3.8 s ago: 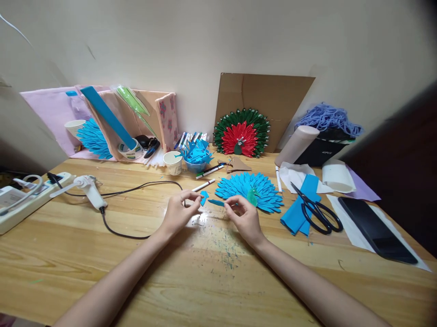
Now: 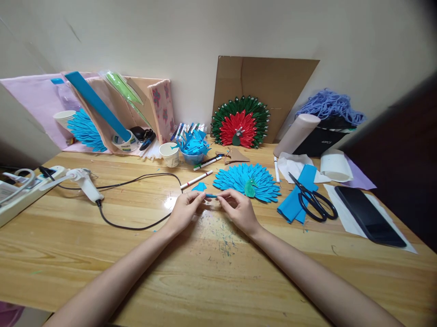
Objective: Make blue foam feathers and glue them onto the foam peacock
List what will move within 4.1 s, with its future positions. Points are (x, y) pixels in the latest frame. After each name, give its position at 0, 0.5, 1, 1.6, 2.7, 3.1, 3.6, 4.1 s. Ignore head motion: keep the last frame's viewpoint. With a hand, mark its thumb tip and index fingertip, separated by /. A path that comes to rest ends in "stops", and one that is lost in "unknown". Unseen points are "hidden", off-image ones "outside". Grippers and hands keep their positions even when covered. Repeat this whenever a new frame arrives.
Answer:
small blue foam feather: (211, 196) (209, 203) (212, 202) (211, 203) (208, 207) (209, 205) stops
left hand: (206, 194)/(212, 198) (210, 200)/(211, 206) (212, 200)/(215, 206) (210, 206)/(213, 207) (209, 203)/(210, 213) (210, 204)/(210, 211) (211, 203)/(213, 210) (212, 205)/(215, 207)
right hand: (220, 198)/(217, 200) (217, 206)/(212, 204) (217, 203)/(216, 202) (215, 204)/(219, 202) (216, 211)/(210, 206) (215, 208)/(211, 206) (215, 205)/(213, 204) (215, 204)/(215, 203)

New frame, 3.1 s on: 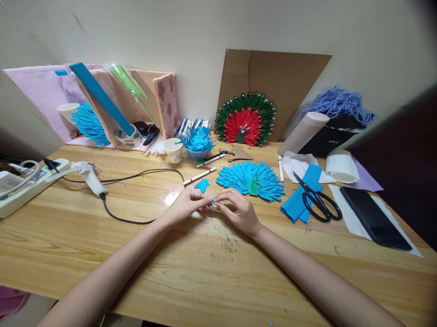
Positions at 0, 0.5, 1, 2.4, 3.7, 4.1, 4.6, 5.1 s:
left hand: (214, 200)/(214, 207) (215, 199)/(216, 207) (216, 202)/(218, 203) (211, 203)/(216, 195) (211, 201)/(214, 200) (211, 199)/(215, 197) (212, 195)/(211, 195) (212, 199)/(212, 194)
right hand: (219, 204)/(214, 203) (218, 202)/(216, 201) (219, 201)/(218, 200) (219, 199)/(226, 198) (220, 201)/(226, 202) (217, 201)/(218, 198) (218, 198)/(217, 198) (221, 195)/(221, 200)

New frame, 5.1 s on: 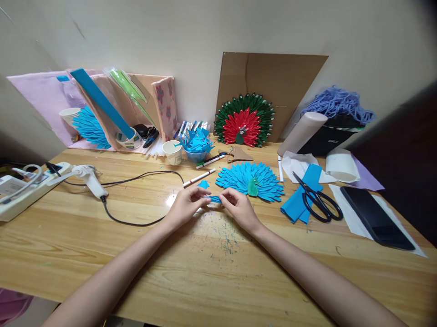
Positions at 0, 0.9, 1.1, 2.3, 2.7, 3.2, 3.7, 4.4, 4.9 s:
small blue foam feather: (214, 199) (134, 208) (86, 213) stops
white hot glue gun: (92, 181) (92, 181) (92, 181) (116, 208) stops
left hand: (211, 201)/(211, 195) (124, 208)/(129, 210) (77, 216)/(84, 215) stops
right hand: (220, 197)/(220, 201) (174, 195)/(173, 196) (119, 197)/(125, 192) (113, 219)/(114, 219) (111, 220)/(109, 217) (112, 219)/(112, 220) (114, 218)/(115, 221) (113, 219)/(116, 221) (111, 220)/(117, 224)

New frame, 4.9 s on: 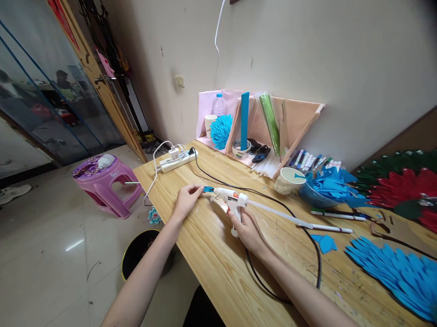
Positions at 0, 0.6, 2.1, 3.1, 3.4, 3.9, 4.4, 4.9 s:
small blue foam feather: (208, 189) (209, 190) (304, 217) (388, 278) (393, 281) (395, 282) (390, 279) (398, 284)
white hot glue gun: (232, 201) (232, 201) (224, 169) stops
left hand: (205, 188)/(206, 190) (205, 188)/(206, 190) (300, 211)/(293, 216) (381, 269)/(369, 270) (385, 271)/(372, 271) (387, 273)/(377, 273) (386, 272)/(377, 272) (393, 278)/(381, 284)
right hand: (230, 210)/(228, 215) (231, 210)/(228, 213) (355, 260)/(341, 249) (409, 299)/(405, 290) (412, 301)/(412, 295) (422, 305)/(415, 297) (418, 304)/(413, 301) (420, 305)/(416, 302)

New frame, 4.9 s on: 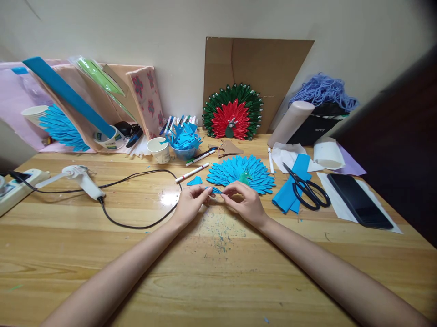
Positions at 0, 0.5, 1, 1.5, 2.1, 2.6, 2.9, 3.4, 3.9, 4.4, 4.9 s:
small blue foam feather: (216, 191) (217, 191) (217, 192) (216, 191) (216, 191) (213, 189) (216, 191) (219, 199) (221, 199) (220, 199) (212, 189)
left hand: (213, 189)/(214, 196) (214, 190)/(215, 197) (214, 190)/(215, 199) (212, 189)/(213, 198) (211, 188)/(211, 197) (214, 190)/(213, 198) (215, 192)/(213, 200) (219, 199)/(213, 206) (220, 202)/(213, 207) (218, 200)/(215, 206) (211, 190)/(207, 197)

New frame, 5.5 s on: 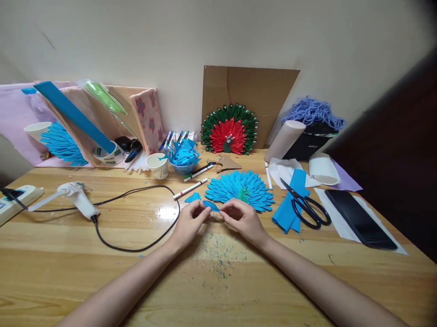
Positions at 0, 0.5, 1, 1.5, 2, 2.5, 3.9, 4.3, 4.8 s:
small blue foam feather: (212, 206) (213, 210) (210, 212) (210, 213) (209, 212) (58, 242) (55, 235) stops
white hot glue gun: (80, 199) (80, 199) (80, 199) (80, 199) (80, 199) (80, 199) (99, 223) stops
left hand: (211, 208)/(207, 216) (208, 205)/(207, 215) (207, 209)/(206, 216) (206, 210)/(203, 214) (202, 208)/(200, 210) (44, 246)/(55, 239) (41, 241)/(47, 239) stops
right hand: (222, 213)/(221, 214) (222, 214)/(222, 216) (222, 217)/(222, 220) (223, 217)/(223, 219) (225, 214)/(224, 218) (153, 220)/(155, 220) (87, 242)/(91, 240) stops

